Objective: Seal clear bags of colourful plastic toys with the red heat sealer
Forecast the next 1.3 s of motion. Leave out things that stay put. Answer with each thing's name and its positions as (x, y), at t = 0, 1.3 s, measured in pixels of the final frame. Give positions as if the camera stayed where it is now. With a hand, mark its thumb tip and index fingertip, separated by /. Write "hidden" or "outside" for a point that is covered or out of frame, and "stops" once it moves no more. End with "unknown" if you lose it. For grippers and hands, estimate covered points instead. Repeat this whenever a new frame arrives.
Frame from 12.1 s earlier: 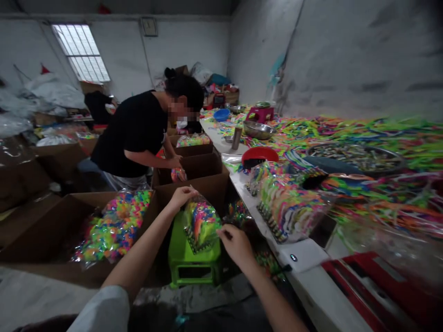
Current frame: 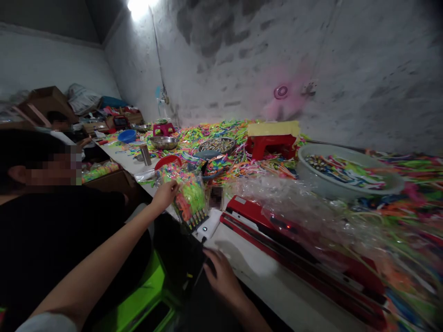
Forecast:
left hand: (179, 185)/(177, 192) (239, 270)/(248, 247)
right hand: (208, 265)/(204, 253) (354, 219)/(349, 205)

